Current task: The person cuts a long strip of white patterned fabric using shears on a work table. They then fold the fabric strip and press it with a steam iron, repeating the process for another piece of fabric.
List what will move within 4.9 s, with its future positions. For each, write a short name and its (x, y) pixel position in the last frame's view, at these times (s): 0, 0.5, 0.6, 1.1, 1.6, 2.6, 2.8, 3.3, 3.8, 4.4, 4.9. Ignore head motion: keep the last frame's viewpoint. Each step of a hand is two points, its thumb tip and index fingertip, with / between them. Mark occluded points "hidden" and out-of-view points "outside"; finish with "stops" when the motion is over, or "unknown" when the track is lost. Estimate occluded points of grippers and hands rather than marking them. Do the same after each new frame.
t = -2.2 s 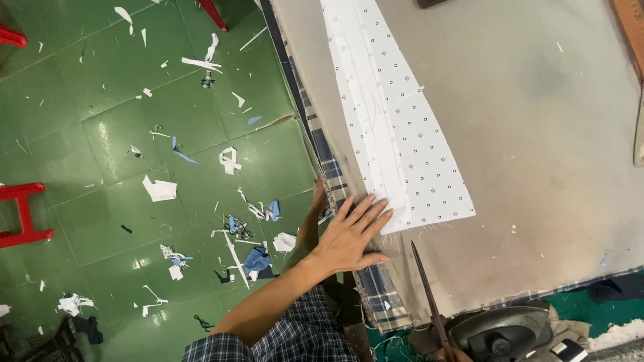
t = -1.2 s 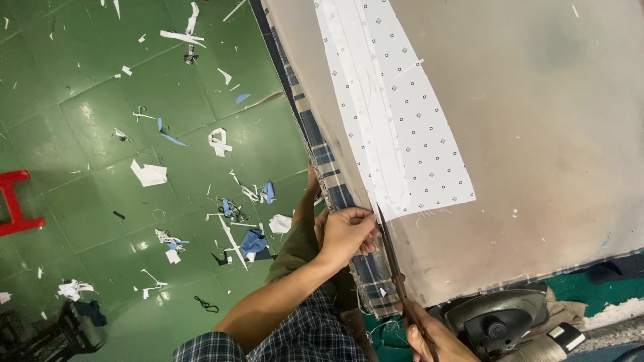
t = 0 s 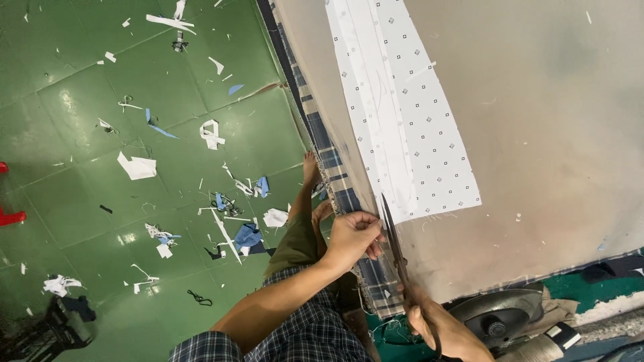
large metal shears: (401, 263) (390, 228) (389, 228) (382, 191) (381, 177) (360, 103) (360, 103) (349, 70) (342, 48) (327, 7) outside
long white patterned fabric strip: (382, 101) (381, 99) (380, 96) (375, 81) (375, 77) (375, 69) (377, 71) (377, 73) (379, 76) (381, 66) (378, 42)
thin white fabric trimming: hidden hidden hidden (373, 186) (373, 185) (369, 172) (370, 169) (367, 153) (367, 137) (368, 134) (367, 129)
right hand: (411, 303)/(395, 273) (395, 272)/(386, 251) (395, 271)/(385, 253) (392, 232)/(375, 231) (397, 210)/(375, 221) (368, 132)/(359, 156) (371, 129)/(360, 158) (357, 93)/(352, 128) (347, 72)/(346, 108) (332, 28)/(334, 74) (326, 2)/(330, 48)

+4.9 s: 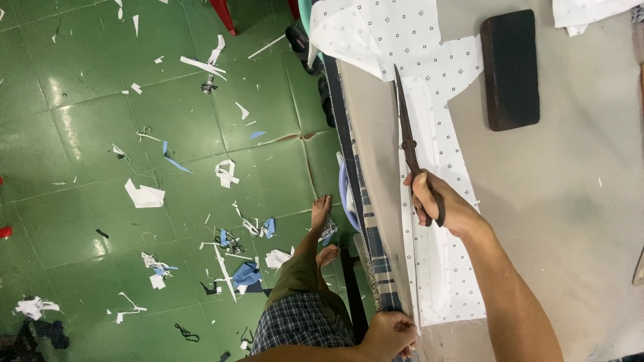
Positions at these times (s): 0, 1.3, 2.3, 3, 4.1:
large metal shears: (409, 146) (398, 254) (388, 119) (348, 63) (373, 45)
long white patterned fabric strip: (428, 166) (439, 208) stops
irregular patterned fabric offcut: (372, 35) (372, 35) (394, 21) (398, 17) outside
thin white fabric trimming: (408, 231) (210, 221) hidden hidden hidden
left hand: (417, 330)/(418, 336) (218, 224)/(210, 202) (369, 18)/outside (368, 9)/outside outside
right hand: (416, 172)/(404, 191) (398, 282)/(369, 267) (358, 125)/(342, 127) (317, 50)/(305, 57) (358, 40)/(320, 47)

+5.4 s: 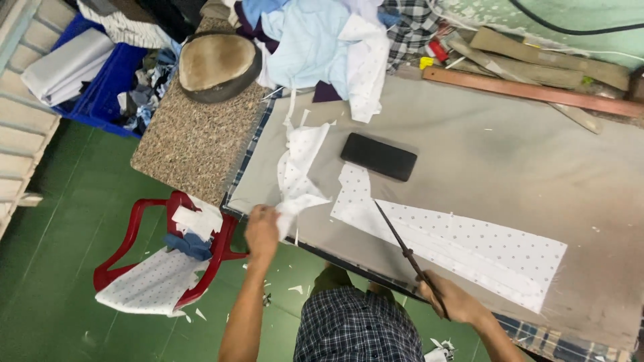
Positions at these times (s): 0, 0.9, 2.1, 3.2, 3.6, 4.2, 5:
large metal shears: (408, 253) outside (526, 354) (548, 349) (596, 355) (628, 317) (608, 310)
irregular patterned fabric offcut: (299, 176) (489, 97) (489, 97) (489, 97) (489, 97) (489, 97) hidden
left hand: (276, 214)/(275, 213) (447, 266)/(458, 232) (446, 280)/(434, 247) (447, 281)/(435, 247) (469, 293)/(448, 264) (579, 327)/(537, 301) (571, 320)/(534, 300)
right hand: (423, 285)/(412, 286) outside outside outside outside outside outside/(630, 339)

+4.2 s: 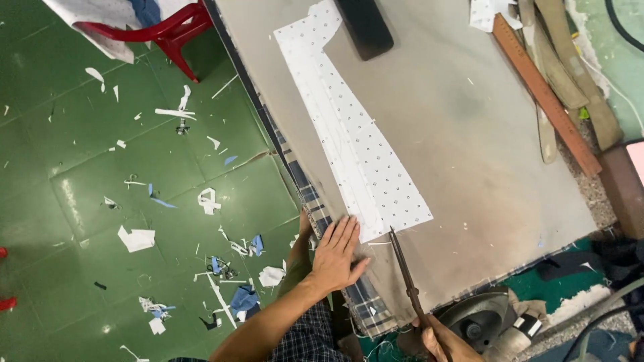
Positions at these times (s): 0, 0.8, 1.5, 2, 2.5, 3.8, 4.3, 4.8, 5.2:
large metal shears: (413, 292) (402, 266) (403, 264) (404, 265) (404, 265) (398, 240) (392, 222) (389, 218) (381, 200)
left hand: (370, 259)/(359, 223) (370, 254)/(358, 221) (369, 252)/(358, 220) (369, 252)/(358, 220) (369, 251)/(358, 220) (367, 250)/(357, 219) (353, 210)/(339, 175) (350, 207)/(339, 176) (342, 181)/(328, 147)
right hand: (427, 314)/(413, 322) (412, 295)/(396, 298) (415, 293)/(399, 299) (413, 294)/(400, 298) (415, 295)/(401, 297) (405, 274)/(403, 278) (400, 249)/(390, 253) (396, 245)/(392, 238) (387, 225)/(381, 233)

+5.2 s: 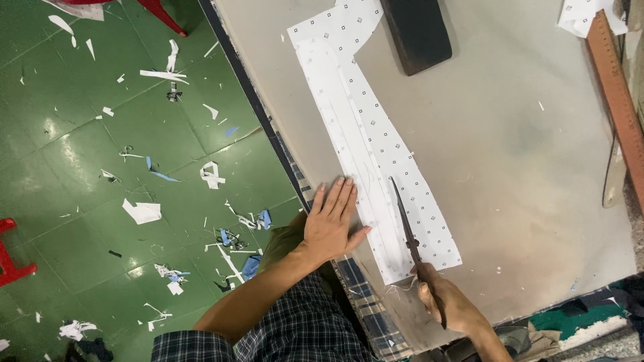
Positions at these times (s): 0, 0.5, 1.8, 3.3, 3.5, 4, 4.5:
large metal shears: (413, 244) (413, 241) (392, 185) (383, 157) (381, 153) (376, 136) (373, 127)
left hand: (371, 229)/(356, 186) (366, 219)/(350, 176) (356, 179)/(336, 135) (343, 145)/(320, 100) stops
right hand: (421, 287)/(408, 276) (421, 285)/(410, 275) (404, 230)/(394, 229) (397, 201)/(390, 208) (395, 197)/(388, 204) (391, 181)/(385, 190) (383, 172)/(385, 183)

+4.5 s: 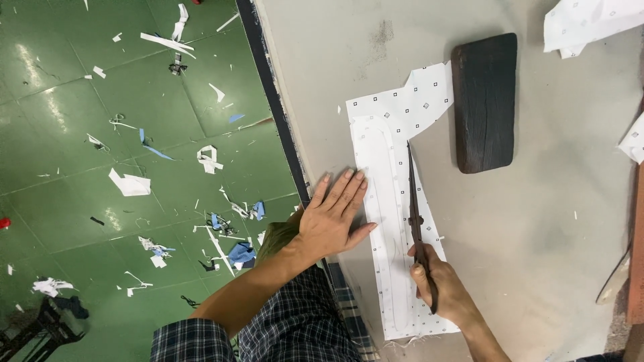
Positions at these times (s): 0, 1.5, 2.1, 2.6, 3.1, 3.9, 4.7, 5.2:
large metal shears: (416, 221) (418, 214) (531, 328) (522, 328) stops
long white patterned fabric strip: (390, 216) (390, 216) (390, 216) (389, 231) (385, 232) (386, 240) (390, 253) (395, 262)
long tapered patterned fabric offcut: hidden (437, 300) (437, 300) (437, 300) (437, 300) (412, 360) hidden hidden
narrow white fabric band: hidden hidden hidden hidden hidden hidden (493, 202) (507, 157)
black rectangular block: (484, 103) (484, 103) (484, 103) (504, 112) (542, 128) stops
left hand: (379, 224)/(367, 179) (373, 228)/(364, 187) (382, 253)/(371, 207) (524, 183)/(542, 124) outside (363, 155)/(375, 135) (439, 148)/(478, 103) (382, 271)/(417, 248)
right hand: (414, 263)/(409, 260) (412, 249)/(402, 245) (478, 323)/(507, 319) (416, 324)/(441, 341) (403, 317)/(424, 334) outside outside (406, 353)/(401, 351)

